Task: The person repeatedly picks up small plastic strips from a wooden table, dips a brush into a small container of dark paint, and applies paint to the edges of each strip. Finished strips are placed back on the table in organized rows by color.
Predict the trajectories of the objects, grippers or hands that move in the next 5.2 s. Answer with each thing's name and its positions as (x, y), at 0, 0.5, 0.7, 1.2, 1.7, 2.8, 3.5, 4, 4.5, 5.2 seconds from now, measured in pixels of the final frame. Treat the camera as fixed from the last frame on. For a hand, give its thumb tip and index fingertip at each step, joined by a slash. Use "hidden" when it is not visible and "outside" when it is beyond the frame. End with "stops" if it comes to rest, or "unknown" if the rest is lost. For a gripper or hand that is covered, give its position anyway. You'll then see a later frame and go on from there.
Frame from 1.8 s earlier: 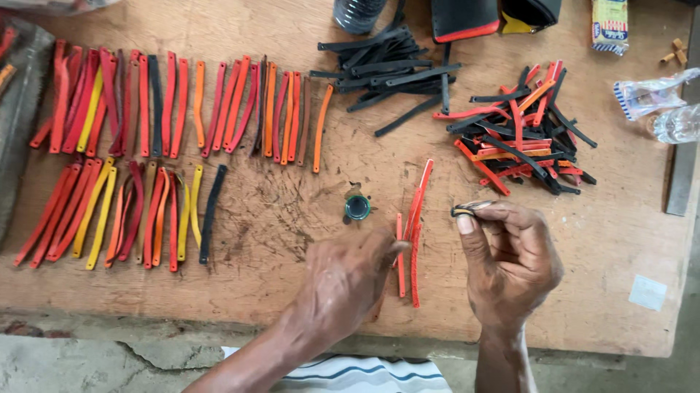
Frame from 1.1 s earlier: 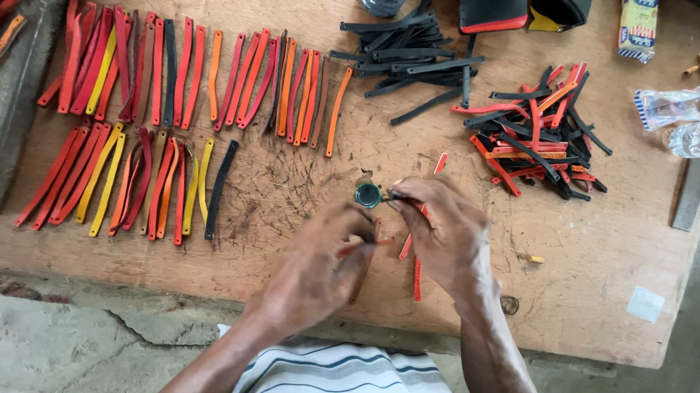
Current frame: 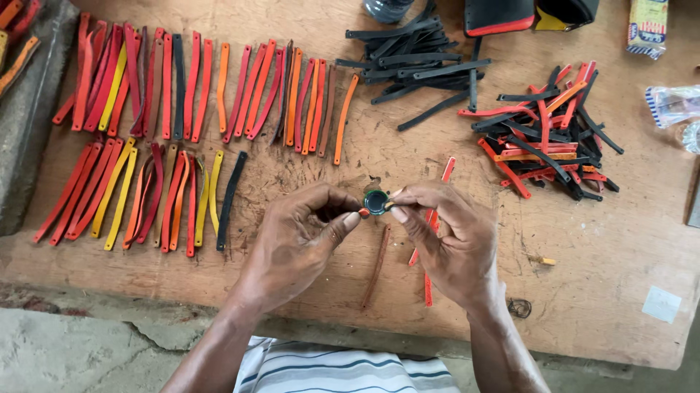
red strip with punched ends: (357, 215) (378, 221) (379, 221) (376, 220) (351, 249) (375, 221) (363, 259) (354, 266) (355, 260) (322, 250)
small folded paint applicator: (393, 203) (397, 210) (393, 209) (385, 214) (393, 207) (390, 212) (386, 204) (380, 210) (381, 209) (383, 204)
left hand: (355, 227)/(356, 215) (381, 227)/(379, 214) (379, 226)/(379, 215) (377, 226)/(377, 215) (369, 224)/(374, 215) (371, 228)/(376, 216) (358, 217)/(363, 208) (360, 221)/(366, 212) (361, 217)/(366, 209) (332, 216)/(331, 201)
right hand: (397, 213)/(401, 197) (402, 211)/(409, 199) (397, 215)/(402, 199) (391, 218)/(391, 204) (396, 214)/(407, 199) (395, 213)/(396, 201) (391, 214)/(399, 200) (380, 220)/(393, 210) (382, 218)/(395, 208) (386, 211)/(390, 197)

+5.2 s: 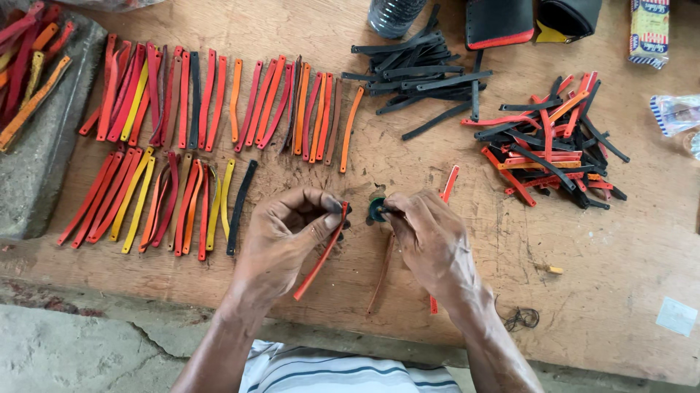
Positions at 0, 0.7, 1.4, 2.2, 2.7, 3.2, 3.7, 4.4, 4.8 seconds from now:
red strip with punched ends: (326, 253) (351, 248) (368, 253) (362, 243) (366, 242) (365, 239) stops
small folded paint applicator: (386, 210) (391, 205) (386, 199) (387, 210) (380, 215) (379, 220) (377, 225) (386, 217) (379, 223)
left hand: (336, 220)/(336, 205) (349, 226)/(352, 205) (356, 231)/(361, 207) (358, 228)/(358, 198) (356, 228)/(356, 205) (355, 229)/(355, 198) (356, 229)/(357, 191) (363, 242)/(366, 191) (361, 236)/(364, 191)
right hand: (389, 217)/(393, 202) (394, 217)/(407, 202) (389, 210)/(400, 195) (388, 220)/(397, 206) (382, 224)/(393, 211) (378, 230)/(387, 220) (374, 235)/(382, 223) (388, 228)/(398, 217) (382, 232)/(394, 221)

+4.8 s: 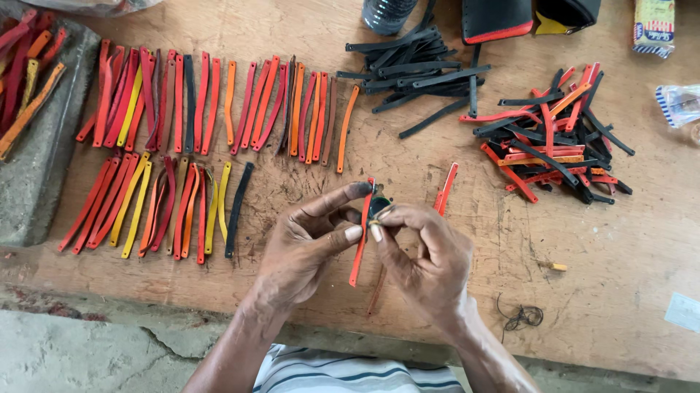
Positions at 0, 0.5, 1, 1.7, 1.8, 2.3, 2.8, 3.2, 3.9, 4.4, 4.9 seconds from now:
red strip with punched ends: (363, 231) (361, 235) (359, 238) (357, 232) (357, 233) (362, 229) (357, 221) (352, 221) (355, 211) stops
small folded paint applicator: (375, 221) (374, 214) (392, 192) (368, 229) (373, 225) (372, 218) (374, 233) (379, 220) (366, 220) (370, 218) (371, 224)
left hand: (358, 234)/(361, 189) (358, 238)/(360, 192) (353, 240)/(363, 194) (353, 235)/(357, 187) (353, 237)/(356, 189) (357, 243)/(356, 185) (348, 235)/(350, 177) (346, 231)/(345, 179) (348, 232)/(344, 181) (356, 241)/(354, 185) (355, 242)/(352, 182)
right hand: (379, 230)/(391, 219) (379, 223)/(390, 212) (394, 204)/(407, 190) (371, 238)/(380, 226) (374, 233)/(383, 223) (376, 228)/(385, 216) (377, 243)/(388, 229) (382, 231)/(390, 217) (368, 230)/(376, 218) (372, 229)/(382, 217) (374, 237)/(380, 227)

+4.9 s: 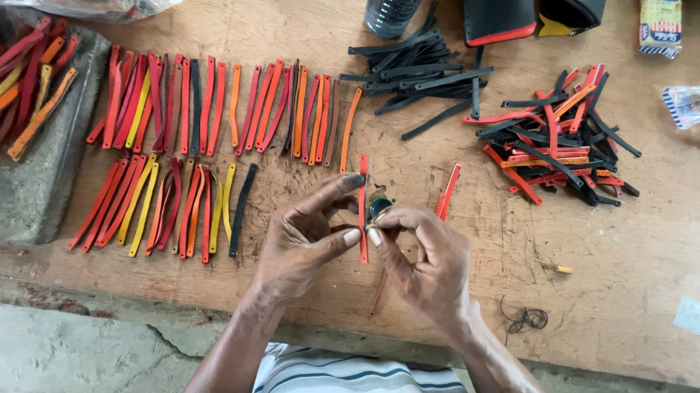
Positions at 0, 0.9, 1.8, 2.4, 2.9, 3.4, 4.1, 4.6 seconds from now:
red strip with punched ends: (362, 209) (346, 204) (349, 196) (353, 197) (353, 196) (358, 197) (357, 193) (356, 192)
small folded paint applicator: (373, 224) (385, 208) (365, 235) (365, 239) (368, 235) (371, 245) stops
left hand: (357, 241)/(354, 181) (340, 234)/(336, 182) (347, 229)/(339, 172) (350, 235)/(345, 169) (351, 238)/(344, 169) (357, 239)/(351, 172) (353, 238)/(344, 166) (353, 236)/(344, 164)
right hand: (376, 236)/(382, 226) (389, 214)/(391, 199) (368, 245)/(377, 233) (364, 247)/(371, 236) (371, 246)/(378, 234) (372, 251)/(379, 241) (371, 248)/(378, 243) (376, 254)/(387, 242)

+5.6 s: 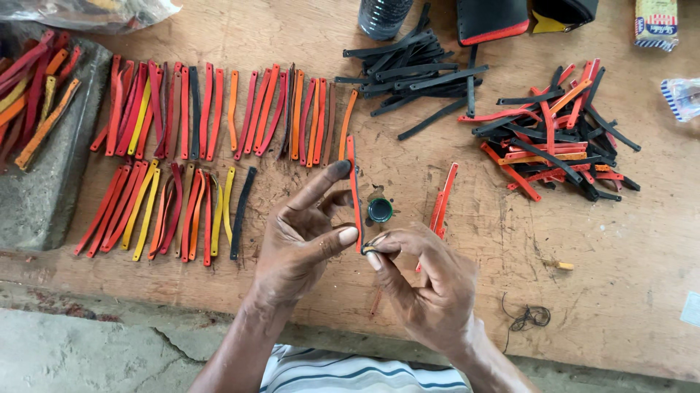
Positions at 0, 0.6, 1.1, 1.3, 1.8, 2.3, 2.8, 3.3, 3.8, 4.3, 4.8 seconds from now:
red strip with punched ends: (354, 194) (367, 211) (355, 192) (364, 209) (358, 233) (314, 215) (314, 215) (312, 218) (328, 228) (347, 240) (349, 239)
small folded paint applicator: (370, 248) (378, 209) (375, 247) (382, 238) (403, 216) (371, 232) (387, 215) (383, 212) (382, 210) (395, 223) (393, 224)
left hand: (356, 239)/(343, 165) (366, 253)/(358, 182) (355, 236)/(343, 167) (359, 254)/(355, 181) (349, 272)/(346, 208) (310, 254)/(295, 204) (289, 257)/(330, 226) (290, 240)/(323, 239) (323, 243)/(337, 234) (371, 241)/(367, 231) (374, 236)/(372, 228)
right hand: (371, 258)/(384, 244) (383, 219)/(393, 205) (372, 257)/(382, 245) (384, 250)/(396, 239) (412, 224)/(422, 215) (380, 242)/(379, 225) (396, 226)/(390, 209) (387, 219)/(384, 201) (390, 218)/(386, 202) (396, 229)/(402, 216) (394, 232)/(400, 216)

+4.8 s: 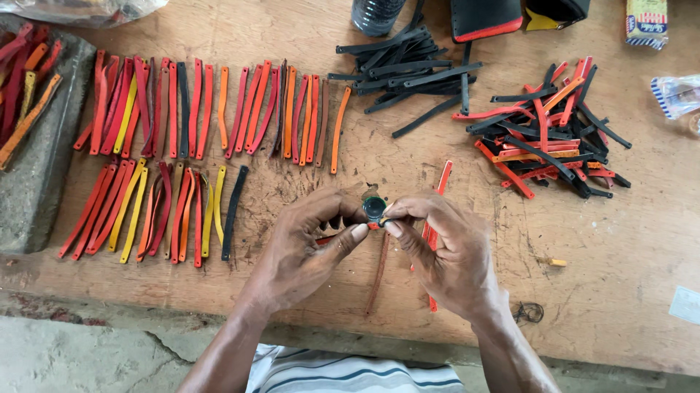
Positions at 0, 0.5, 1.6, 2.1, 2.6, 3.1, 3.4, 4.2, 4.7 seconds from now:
red strip with punched ends: (341, 235) (366, 221) (361, 263) (356, 260) (357, 251) (369, 225) (352, 253) (354, 242) (353, 239)
small folded paint applicator: (386, 219) (386, 212) (387, 204) (386, 207) (383, 223) (383, 211) (387, 206) (366, 225) (367, 223)
left hand: (367, 232)/(365, 224) (365, 228)/(368, 220) (364, 228)/(369, 221) (364, 228)/(369, 221) (363, 231)/(366, 220) (367, 232)/(369, 228) (356, 225)/(351, 207) (349, 226)/(351, 199) (349, 229)/(352, 195)
right hand: (387, 227)/(393, 212) (391, 221)/(399, 206) (387, 210)/(400, 201) (391, 214)/(402, 203) (380, 234)/(391, 224) (387, 217)/(389, 203) (389, 216)/(398, 203) (367, 235)/(377, 223) (367, 231)/(374, 221)

